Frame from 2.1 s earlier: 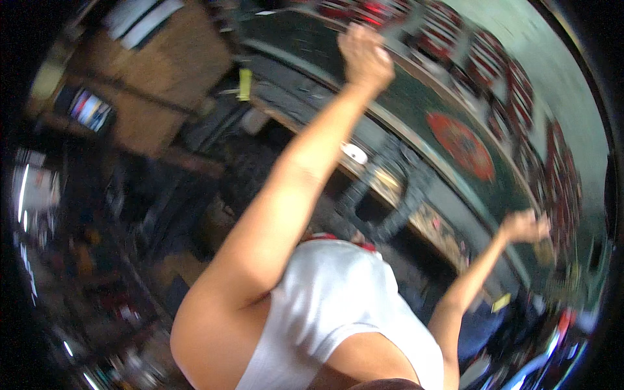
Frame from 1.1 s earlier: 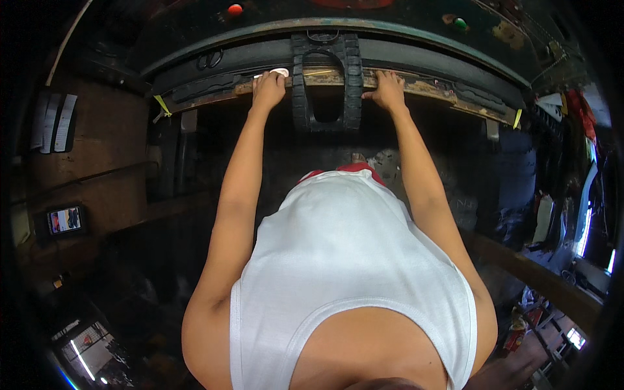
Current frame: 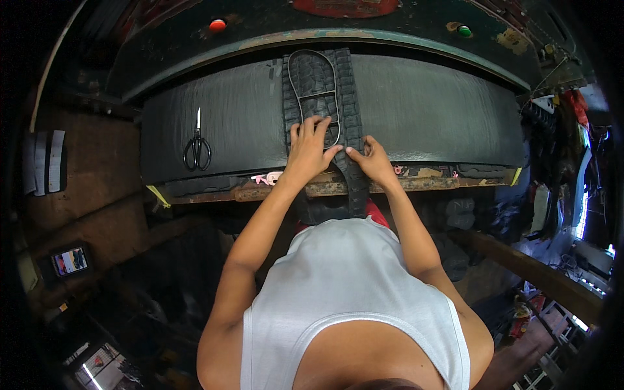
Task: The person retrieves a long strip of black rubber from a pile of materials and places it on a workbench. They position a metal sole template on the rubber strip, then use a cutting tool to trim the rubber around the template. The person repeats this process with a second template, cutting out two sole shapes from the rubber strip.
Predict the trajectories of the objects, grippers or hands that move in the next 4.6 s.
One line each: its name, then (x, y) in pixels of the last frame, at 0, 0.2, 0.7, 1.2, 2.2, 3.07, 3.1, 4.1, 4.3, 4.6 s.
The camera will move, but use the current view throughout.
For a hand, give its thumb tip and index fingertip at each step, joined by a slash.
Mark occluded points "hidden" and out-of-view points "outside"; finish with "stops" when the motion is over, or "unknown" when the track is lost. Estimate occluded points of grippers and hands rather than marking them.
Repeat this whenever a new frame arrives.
black tire-tread rubber strip: (327, 136) (326, 136) (328, 133) (339, 130) stops
metal sole-shaped cutting die: (315, 97) (314, 99) (314, 98) (313, 99) (270, 136) (282, 139) (283, 140) (241, 117) stops
cut black rubber sole pair: hidden hidden hidden hidden (276, 128) (304, 126) (309, 125) (399, 149) (403, 146) (395, 145)
left hand: (338, 148)/(328, 119) (333, 151)/(325, 119) (332, 149)/(324, 117) (329, 150)/(317, 114) (236, 166)/(247, 151) (263, 168)/(279, 171) (263, 166)/(278, 172) (371, 184)/(361, 161) (402, 198)/(397, 169) (369, 169)/(369, 158)
right hand: (349, 151)/(357, 142) (346, 145)/(349, 139) (344, 141)/(340, 134) (350, 148)/(332, 130) (342, 146)/(347, 120) (311, 172)/(311, 143) (328, 160)/(331, 133) (408, 186)/(388, 190) (409, 181)/(389, 190) (414, 170)/(393, 170)

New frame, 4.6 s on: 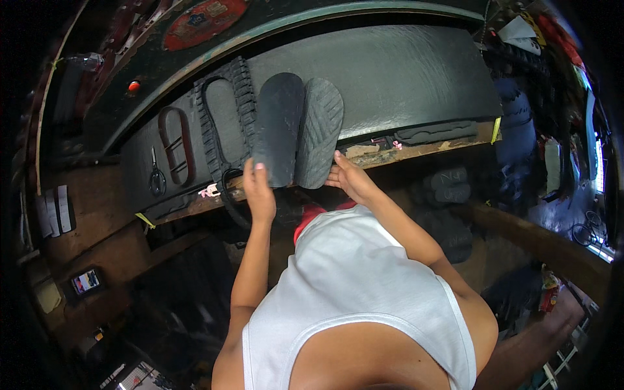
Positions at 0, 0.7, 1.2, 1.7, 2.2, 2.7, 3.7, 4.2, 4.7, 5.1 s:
black tire-tread rubber strip: (229, 136) (229, 136) (229, 136) (229, 136) (239, 149) (245, 146) hidden hidden hidden hidden
black tire-tread rubber strip: hidden hidden hidden hidden hidden hidden (256, 136) (245, 132) stops
cut black rubber sole pair: (297, 132) (305, 131) outside outside outside outside hidden hidden hidden hidden
left hand: (263, 165)/(268, 154) (278, 157)/(264, 145) outside (200, 110)/(189, 113) (238, 121)/(216, 122) (242, 116)/(226, 116) (269, 213)/(250, 204) (257, 209)/(241, 198) (236, 163)/(219, 155) (236, 161)/(222, 155)
right hand: (338, 151)/(320, 156) (322, 152)/(316, 151) (330, 127)/(326, 129) (335, 119)/(334, 112) (276, 118)/(295, 100) (273, 111)/(293, 84) (294, 215)/(311, 195) (269, 169)/(281, 142) (262, 163)/(274, 138) (261, 163)/(273, 136)

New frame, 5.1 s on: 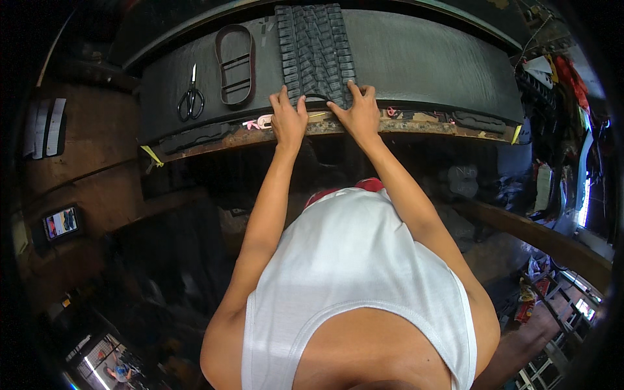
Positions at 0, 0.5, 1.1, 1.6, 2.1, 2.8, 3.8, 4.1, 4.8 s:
black tire-tread rubber strip: (316, 73) (318, 74) (314, 67) (320, 69) (316, 65) (320, 64) stops
metal sole-shaped cutting die: (236, 65) (236, 65) (236, 65) (236, 65) (235, 61) (267, 41) (311, 46) stops
left hand: (303, 98)/(285, 89) (302, 102)/(283, 90) (307, 102)/(290, 90) (297, 54)/(290, 47) (265, 68)/(252, 58) (298, 84)/(281, 65) (299, 51)/(281, 36) (302, 50)/(284, 37) (300, 52)/(286, 39)
right hand: (331, 106)/(352, 82) (337, 113)/(352, 84) (340, 113)/(357, 84) (343, 116)/(359, 87) (334, 131)/(355, 91) (338, 126)/(355, 89) (337, 94)/(336, 47) stops

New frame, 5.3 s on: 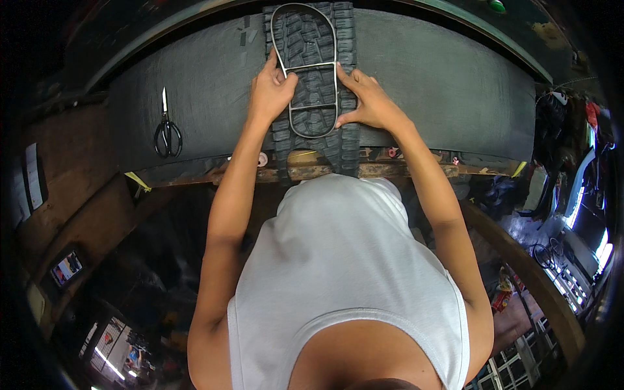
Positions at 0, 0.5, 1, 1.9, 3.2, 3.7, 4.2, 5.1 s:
metal sole-shaped cutting die: (308, 70) (310, 70) (311, 69) (308, 69) (310, 91) stops
left hand: (292, 76)/(273, 52) (297, 74)/(274, 54) (297, 74)/(275, 51) (298, 71)/(272, 54) (132, 23)/(105, 20) (134, 32)/(104, 31) (141, 36)/(111, 34) (177, 15)/(150, 8)
right hand: (338, 128)/(337, 66) (339, 127)/(338, 65) (340, 128)/(339, 65) (339, 121)/(337, 63) (520, 32)/(550, 33) (532, 45)/(551, 41) (527, 48)/(546, 45) (530, 54)/(542, 43)

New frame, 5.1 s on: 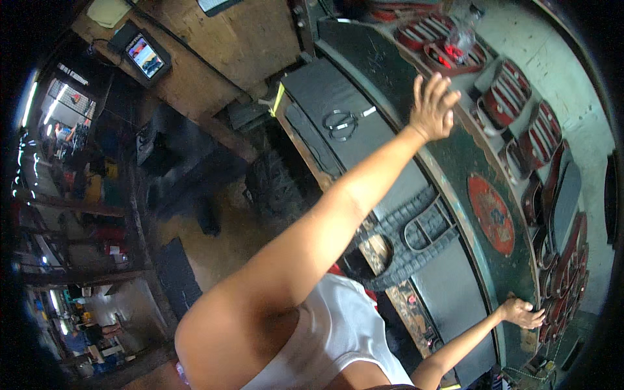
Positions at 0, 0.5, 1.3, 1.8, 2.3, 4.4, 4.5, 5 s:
gray sliding press table: (395, 229) (395, 229) (395, 229) (395, 229) (395, 229) (395, 229) (395, 229) (429, 243)
left hand: (452, 114)/(457, 94) (456, 119)/(462, 99) (457, 121)/(464, 103) (457, 124)/(465, 106) (452, 121)/(460, 102) (432, 107)/(441, 87) (408, 129)/(410, 111) (378, 193)/(383, 181)
right hand: (534, 307)/(546, 307) (533, 308)/(545, 308) (534, 309)/(545, 309) (535, 309)/(545, 312) (532, 316)/(546, 320) (519, 309)/(532, 311) (479, 291)/(494, 287) (410, 269)/(432, 264)

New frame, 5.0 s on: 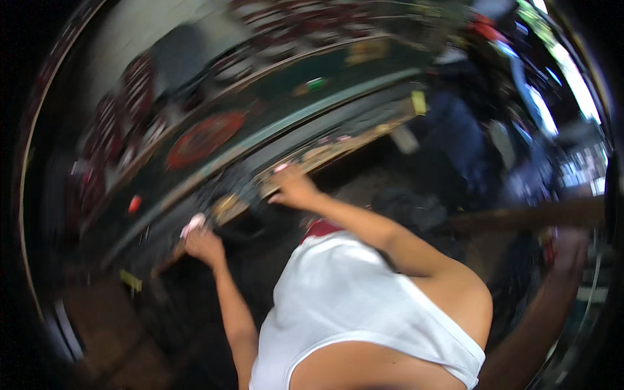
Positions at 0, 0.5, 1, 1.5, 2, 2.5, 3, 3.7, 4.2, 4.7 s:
black tire-tread rubber strip: (234, 195) (234, 195) (234, 195) (234, 195) (227, 191) (232, 189) (223, 187) stops
metal sole-shaped cutting die: (217, 186) (217, 186) (217, 186) (210, 180) (212, 175) (206, 182) (231, 172) (257, 145) (329, 126) (322, 121)
cut black rubber sole pair: hidden hidden hidden hidden hidden (214, 186) (231, 173) (200, 230) (252, 184) (275, 167)
gray sliding press table: (263, 175) (246, 161) (259, 161) (264, 185) stops
left hand: (206, 230)/(196, 225) (192, 217)/(189, 217) (200, 228)/(198, 227) (209, 234)/(209, 230) (208, 220)/(210, 220) (212, 220)/(214, 218) (216, 204)/(214, 192) (189, 278)/(179, 267) (240, 238)/(231, 225) (259, 220)/(247, 214)
right hand: (274, 202)/(272, 179) (267, 190)/(265, 168) (277, 201)/(273, 179) (245, 220)/(233, 189) (233, 216)/(223, 193) (221, 189)/(225, 172) (250, 167)/(241, 164) (283, 164)/(304, 154) (333, 147)/(331, 146) (304, 156)/(302, 143)

